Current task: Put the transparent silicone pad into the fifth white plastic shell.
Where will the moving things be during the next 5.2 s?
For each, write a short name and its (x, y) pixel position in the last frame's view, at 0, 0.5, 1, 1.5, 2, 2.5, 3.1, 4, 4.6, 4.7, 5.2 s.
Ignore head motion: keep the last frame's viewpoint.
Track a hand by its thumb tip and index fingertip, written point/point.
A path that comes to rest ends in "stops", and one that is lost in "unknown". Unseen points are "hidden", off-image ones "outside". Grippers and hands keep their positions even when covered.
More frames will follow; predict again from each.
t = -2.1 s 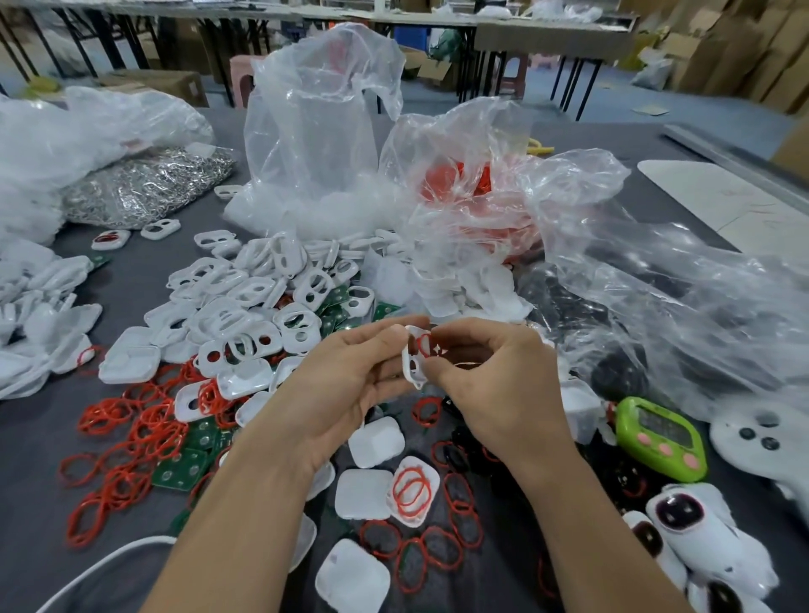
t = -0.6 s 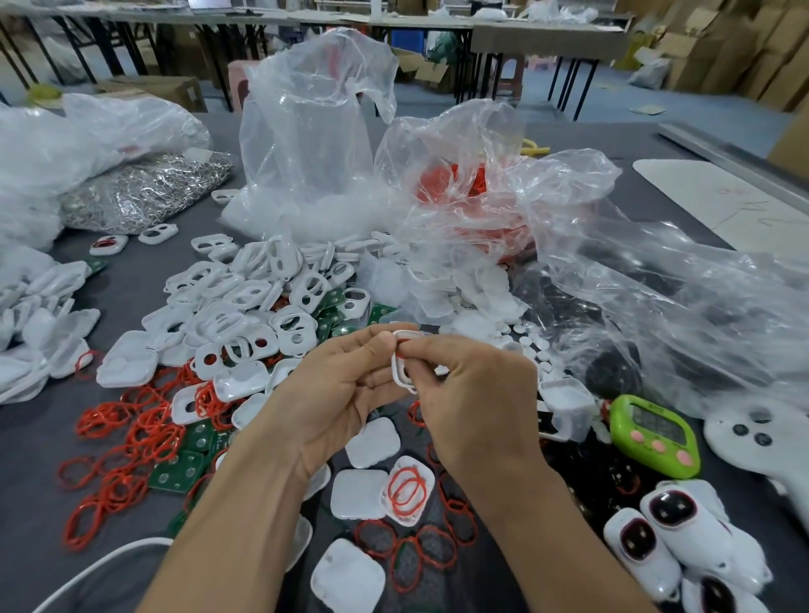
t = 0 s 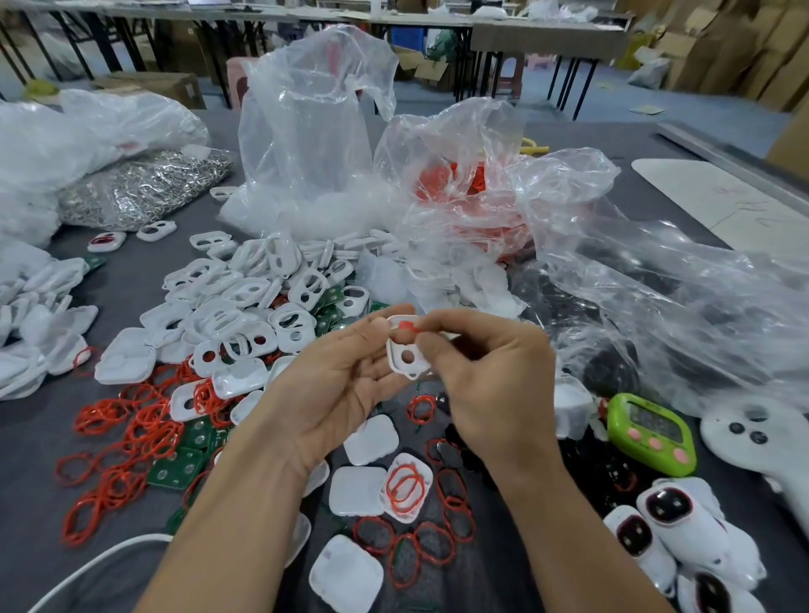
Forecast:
white plastic front shell: (407, 348) (406, 358) (414, 361) (413, 359) (413, 365) (415, 360) (428, 362) (425, 352) (428, 359) stops
red oval ring: (404, 332) (412, 338) (414, 345) (413, 343) (415, 348) (416, 343) (430, 348) (431, 346) stops
left hand: (387, 325)/(416, 319) (400, 344)/(412, 322) (400, 359)/(408, 321) (402, 351)/(405, 322) (403, 361)/(419, 338) (409, 357)/(415, 330) (438, 389)/(439, 334) (431, 369)/(442, 324) (417, 353)/(437, 318) (420, 354)/(439, 320) (424, 352)/(443, 320)
right hand: (420, 333)/(416, 326) (423, 347)/(417, 324) (425, 352)/(414, 328) (418, 352)/(407, 331) (416, 355)/(410, 335) (432, 338)/(423, 333) (433, 347)/(442, 342) (444, 335)/(443, 342) stops

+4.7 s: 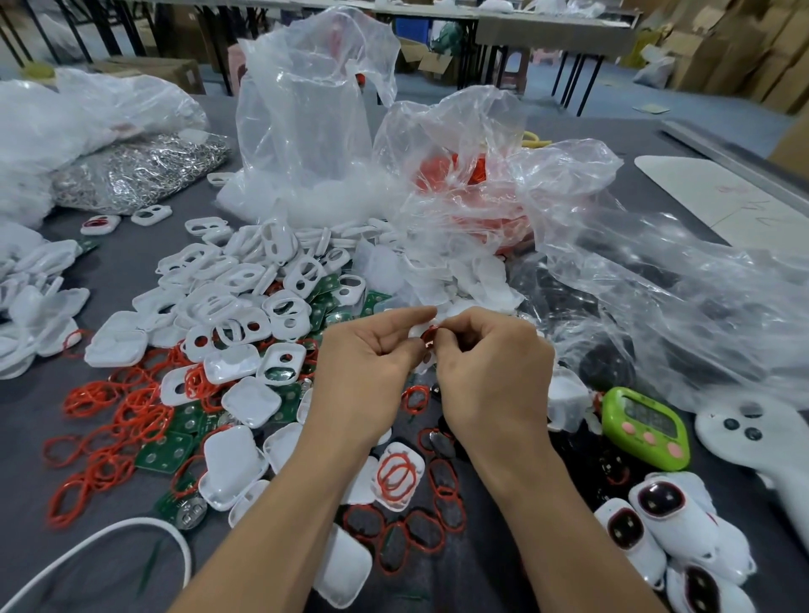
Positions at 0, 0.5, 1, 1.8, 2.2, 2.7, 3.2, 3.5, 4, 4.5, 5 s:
white plastic front shell: (426, 349) (429, 346) (426, 349) (419, 356) (432, 353) (428, 358) (419, 358) (413, 343) (429, 337) (426, 331) (423, 333)
red oval ring: (430, 336) (432, 337) (431, 345) (421, 342) (427, 330) (428, 334) (419, 336) (415, 329) (434, 331) (432, 325) (428, 322)
left hand: (415, 343)/(435, 309) (419, 341)/(439, 309) (412, 350)/(440, 320) (401, 362)/(436, 322) (431, 349)/(443, 316) (427, 349)/(440, 322) (421, 360)/(432, 327) (417, 348)/(417, 313) (441, 347)/(446, 311) (440, 333)/(435, 305) (438, 330)/(425, 306)
right hand: (437, 322)/(430, 330) (438, 324)/(432, 331) (444, 326)/(426, 324) (413, 337)/(433, 342) (432, 310)/(444, 324) (430, 341)/(437, 326) (422, 340)/(425, 329) (421, 328)/(427, 327) (443, 316)/(441, 333) (440, 310)/(441, 330) (438, 311)/(439, 329)

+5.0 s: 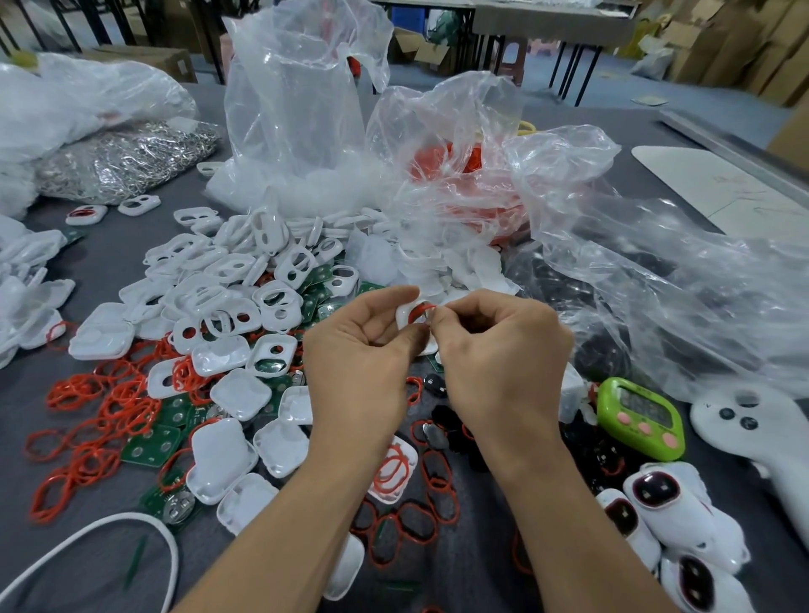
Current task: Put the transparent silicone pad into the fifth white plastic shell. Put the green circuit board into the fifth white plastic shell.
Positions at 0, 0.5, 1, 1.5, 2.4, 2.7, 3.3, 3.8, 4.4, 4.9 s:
white plastic front shell: (416, 324) (420, 328) (416, 325) (426, 321) (437, 332) (427, 335) (414, 331) (413, 330) (433, 352) (437, 345)
red oval ring: (421, 312) (425, 319) (421, 312) (443, 322) (443, 328) (428, 325) (419, 326) (415, 323) (430, 344) (436, 330)
left hand: (431, 321)/(418, 296) (430, 333)/(427, 302) (428, 322)/(418, 295) (431, 335)/(432, 291) (453, 348)/(451, 304) (436, 340)/(440, 304) (428, 339)/(430, 303) (427, 338)/(427, 301) (440, 374)/(456, 321) (432, 338)/(449, 305)
right hand: (431, 301)/(432, 319) (433, 308)/(432, 322) (429, 302)/(428, 318) (458, 304)/(455, 320) (448, 311)/(453, 333) (438, 310)/(444, 328) (431, 318)/(430, 333) (433, 316)/(426, 326) (440, 354)/(450, 329) (441, 333)/(439, 313)

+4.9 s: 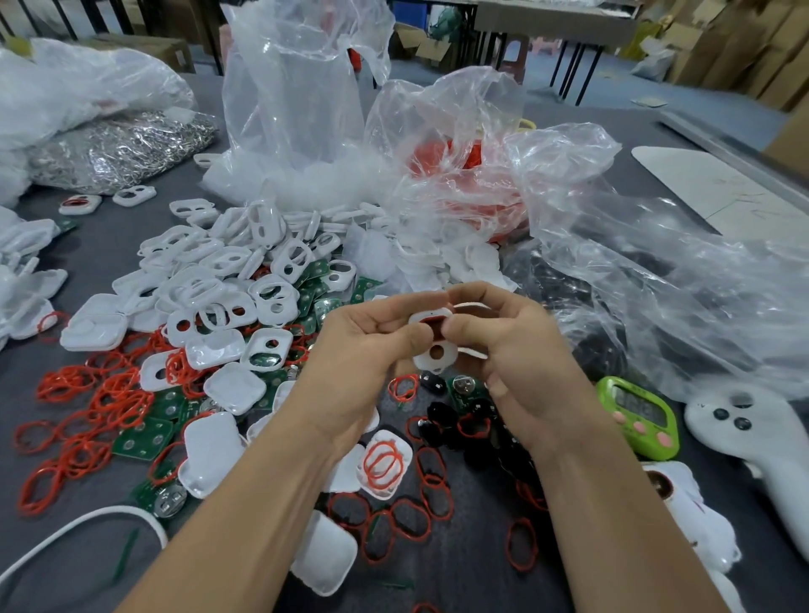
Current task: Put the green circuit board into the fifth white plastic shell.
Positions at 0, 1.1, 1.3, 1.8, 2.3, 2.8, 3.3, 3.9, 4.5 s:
white plastic front shell: (434, 341) (422, 318) (430, 320) (436, 322) (441, 331) (445, 334) (423, 326) (426, 330) (410, 337)
red oval ring: (434, 326) (422, 304) (429, 304) (436, 309) (440, 319) (446, 321) (423, 312) hidden hidden
black oval component: hidden hidden hidden hidden hidden (519, 221) (477, 267) (432, 315) (413, 321)
clear bag of black parts: (656, 283) (656, 283) (691, 302) (698, 299) (712, 287) (670, 283) stops
left hand: (429, 334)/(447, 301) (410, 314)/(436, 288) (418, 318)/(446, 284) (429, 321)/(454, 289) (432, 328)/(458, 302) (437, 328)/(464, 306) (417, 323)/(434, 294) (411, 330)/(436, 305) (405, 346)/(420, 318)
right hand: (438, 330)/(437, 309) (594, 222)/(580, 198) (663, 238)/(621, 244) (606, 259)/(582, 278) (596, 281)/(566, 293) (532, 218)/(529, 196) (433, 310)/(443, 299) (429, 323)/(431, 303) (415, 328)/(408, 305)

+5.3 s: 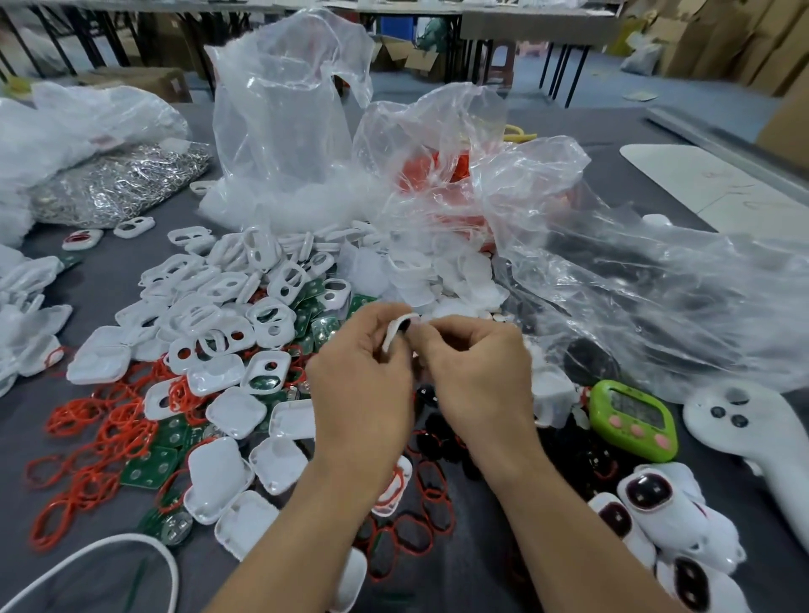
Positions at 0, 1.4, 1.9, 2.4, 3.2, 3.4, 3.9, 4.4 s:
white plastic front shell: (401, 332) (425, 351) (414, 340) (431, 324) (399, 331) (401, 331) (406, 333) (404, 325)
black oval component: hidden (423, 342) (413, 327) (405, 324) (395, 321) (396, 321) (401, 322) (400, 314)
left hand: (403, 331)/(416, 314) (429, 358)/(433, 341) (400, 326)/(421, 323) (427, 323)/(429, 307) (384, 313)/(422, 303) (385, 313)/(419, 305) (390, 317)/(425, 309) (386, 312)/(418, 294)
right hand: (410, 323)/(406, 340) (437, 346)/(417, 346) (423, 331)/(404, 331) (420, 317)/(427, 337) (537, 319)/(522, 319) (510, 327)/(498, 332) (467, 286)/(464, 292) (429, 319)/(416, 319)

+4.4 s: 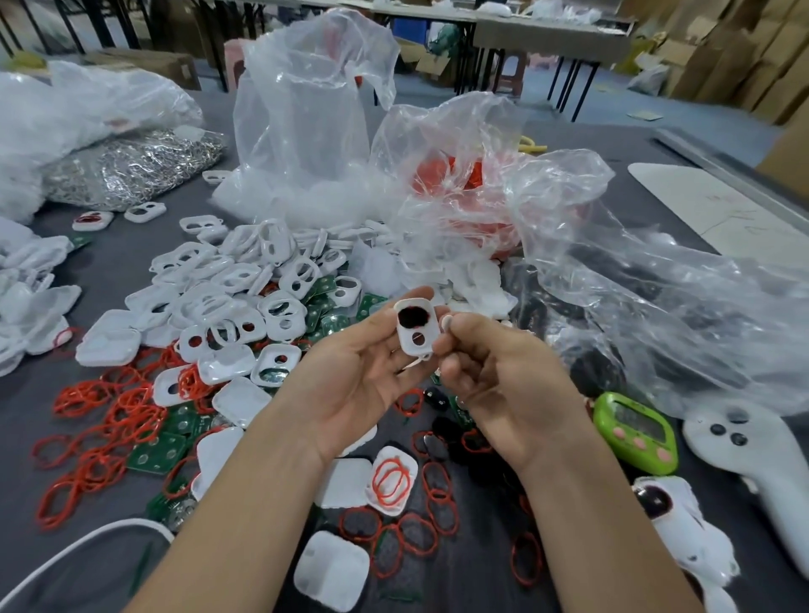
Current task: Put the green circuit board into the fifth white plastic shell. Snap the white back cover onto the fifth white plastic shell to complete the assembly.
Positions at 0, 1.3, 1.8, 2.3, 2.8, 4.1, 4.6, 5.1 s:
white plastic front shell: (417, 327) (412, 327) (429, 329) (440, 334) (434, 331) (445, 325) (444, 330) (429, 321)
black oval component: (413, 316) (407, 315) (423, 320) (433, 334) (428, 333) (432, 327) (434, 328) (425, 309)
small translucent silicone pad: (446, 324) (443, 358) (458, 340) (449, 334) (447, 325) (459, 327) (456, 330) (434, 337)
left hand: (400, 313)/(432, 298) (395, 310)/(427, 298) (417, 320)/(433, 300) (443, 360)/(441, 308) (441, 360)/(439, 310) (447, 368)/(439, 302) (455, 368)/(449, 294) (425, 310)/(453, 292)
right hand: (443, 322)/(432, 322) (451, 335)/(445, 336) (461, 316)/(456, 321) (443, 323)/(447, 330) (442, 310)/(451, 321) (487, 295)/(473, 321) (447, 322)/(446, 341) (426, 313)/(412, 348)

